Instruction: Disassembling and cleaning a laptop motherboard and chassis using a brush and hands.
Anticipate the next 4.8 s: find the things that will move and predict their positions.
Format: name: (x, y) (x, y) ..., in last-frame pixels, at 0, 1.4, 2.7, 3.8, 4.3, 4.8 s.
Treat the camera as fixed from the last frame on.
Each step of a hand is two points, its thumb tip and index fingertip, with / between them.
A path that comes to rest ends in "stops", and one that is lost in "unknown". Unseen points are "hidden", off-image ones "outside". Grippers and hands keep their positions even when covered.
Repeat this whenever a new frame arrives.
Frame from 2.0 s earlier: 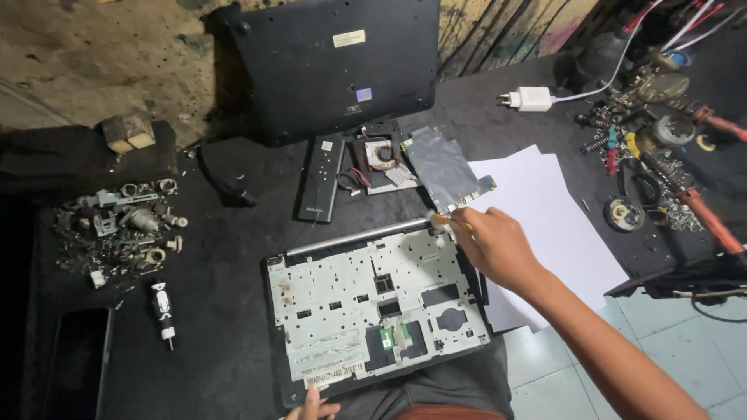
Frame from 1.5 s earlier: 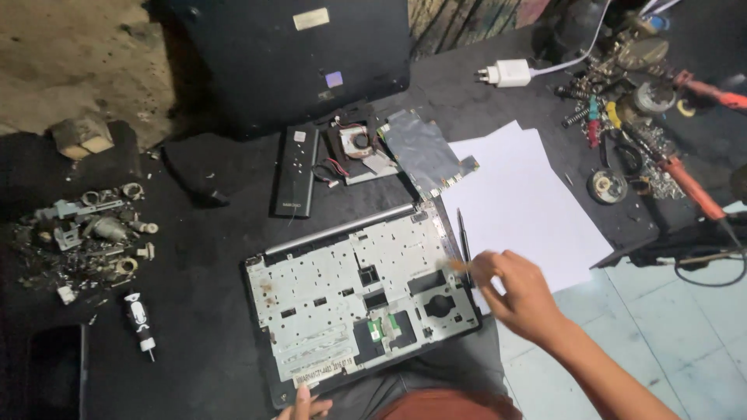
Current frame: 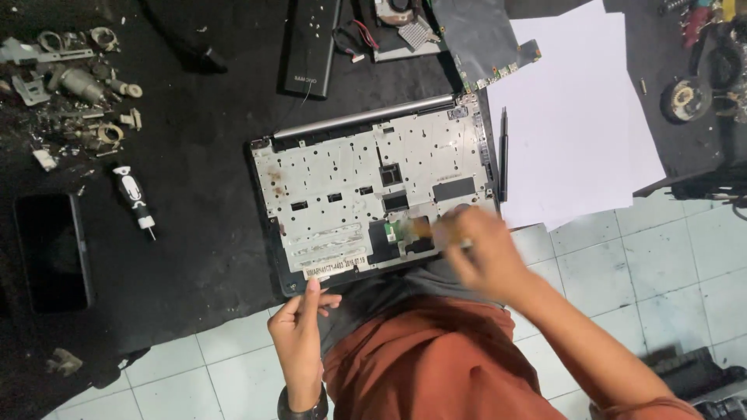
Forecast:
orange-handled brush: (435, 231) (421, 185) (401, 279) (562, 147) stops
partly disassembled Acer laptop: (373, 196) (373, 196) (373, 196) (373, 196) (379, 200) (391, 212)
left hand: (314, 281)/(336, 299) (313, 279)/(336, 298) (311, 280)/(334, 297) (328, 301)/(330, 299) (361, 292)/(337, 323) unknown
right hand: (450, 235)/(450, 241) (436, 179)/(420, 175) (406, 276)/(403, 280) (454, 245)/(436, 240) (456, 255)/(436, 250) (469, 269)/(442, 256)

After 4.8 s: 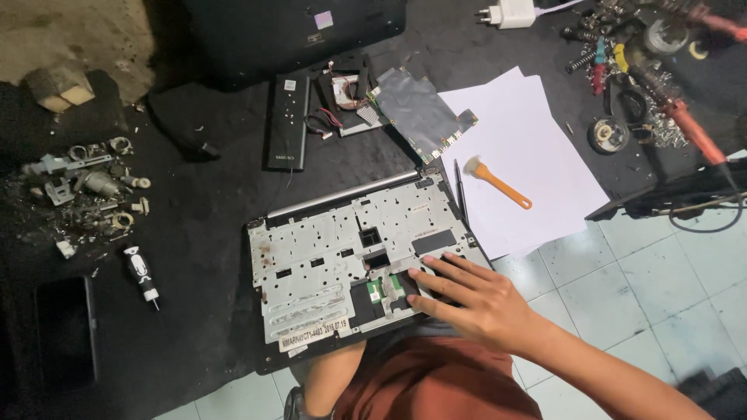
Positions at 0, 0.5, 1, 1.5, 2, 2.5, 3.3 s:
partly disassembled Acer laptop: (364, 262) (356, 251) (347, 210) (347, 205) (343, 207) (341, 217) (376, 262)
right hand: (435, 305)/(412, 296) (418, 261)/(409, 247) (375, 121)/(383, 109) (363, 73)/(360, 55) (371, 112)/(372, 87) (404, 178)/(405, 168) (458, 296)/(425, 298)

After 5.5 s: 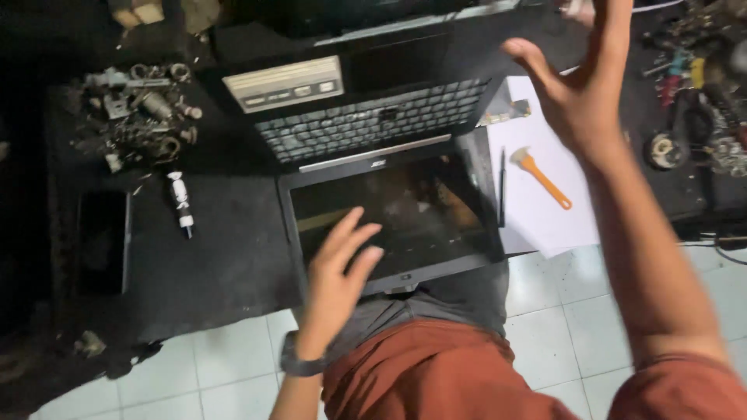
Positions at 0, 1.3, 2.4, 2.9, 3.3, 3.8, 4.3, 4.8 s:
partly disassembled Acer laptop: (376, 161) (382, 158) (379, 154) (381, 152) (388, 166) (399, 213) (393, 224) (384, 217)
left hand: (373, 250)/(376, 225) (312, 154)/(283, 166) (282, 154)/(258, 158) (256, 113)/(242, 82) (259, 153)/(255, 146) (269, 252)/(291, 249) (255, 275)/(302, 253) (287, 256)/(308, 241)

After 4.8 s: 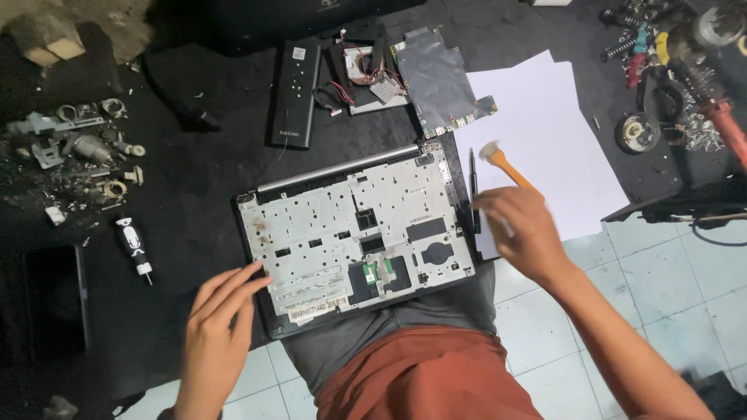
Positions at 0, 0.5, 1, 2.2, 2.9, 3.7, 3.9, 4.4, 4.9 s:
thin black screwdriver: (474, 190) (480, 177) (454, 86) (422, 94) (418, 98) (413, 103) (411, 100) (416, 99) (417, 94)
left hand: (252, 296)/(273, 277) (400, 199)/(405, 174) (412, 151)/(406, 142) (404, 152)/(415, 136) stops
right hand: (492, 211)/(471, 209) (469, 194)/(484, 199) (496, 147)/(464, 137) (486, 139)/(446, 121) (491, 125)/(440, 120) (473, 124)/(444, 127) (482, 120)/(435, 116) (487, 125)/(436, 123) (451, 97)/(437, 118)

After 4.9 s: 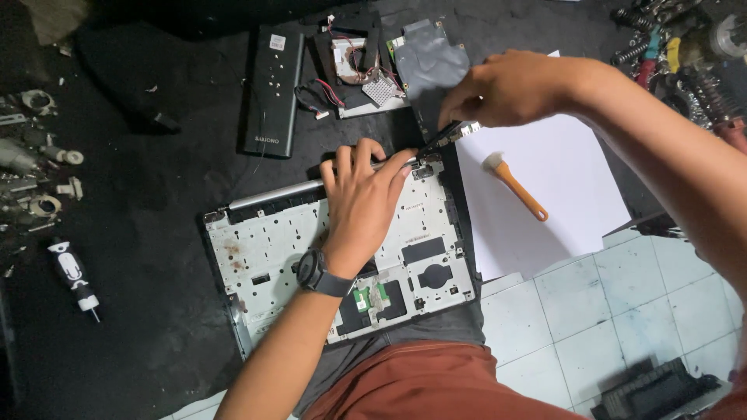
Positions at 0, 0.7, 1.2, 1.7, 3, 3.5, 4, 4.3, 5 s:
thin black screwdriver: (444, 134) (461, 154) (450, 140) (444, 146) (454, 150) (453, 150) (461, 149) (505, 183) (476, 196)
left hand: (403, 168)/(411, 154) (410, 168)/(412, 154) (407, 168)/(407, 155) (406, 169)/(409, 154) (411, 168)/(411, 156) (411, 169)/(410, 158) (389, 174)/(389, 155) (332, 186)/(332, 170) (316, 188)/(315, 177)
right hand: (459, 108)/(440, 129) (490, 158)/(457, 146) (504, 136)/(451, 126) (497, 149)/(438, 135) (467, 151)/(468, 150) (465, 151)/(467, 153) (480, 148)/(477, 148) (517, 185)/(514, 182) (501, 202)/(496, 199)

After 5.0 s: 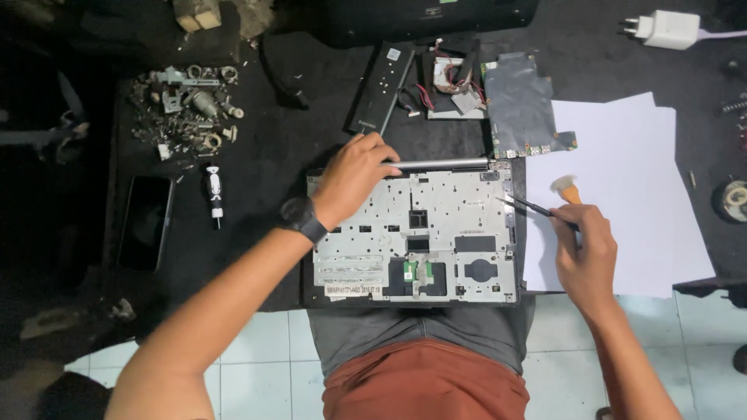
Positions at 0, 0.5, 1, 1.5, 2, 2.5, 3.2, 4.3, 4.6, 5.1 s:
thin black screwdriver: (537, 210) (537, 211) (538, 210) (543, 210) (545, 209) (547, 208) (541, 213) (502, 215) stops
left hand: (395, 172)/(396, 163) (369, 173)/(372, 170) (361, 162)/(365, 169) (460, 167)/(456, 159) (469, 156)/(464, 157) (477, 159)/(474, 157) (386, 189)/(388, 168) (376, 218)/(332, 177) (375, 218)/(330, 176) (346, 206)/(318, 170)
right hand: (561, 220)/(557, 215) (559, 221)/(557, 217) (559, 219)/(555, 217) (555, 217)/(554, 218) (556, 218)/(552, 216) (557, 217)/(553, 216) (544, 219)/(548, 213) (351, 161)/(354, 157) (352, 164)/(356, 157) (364, 161)/(367, 153)

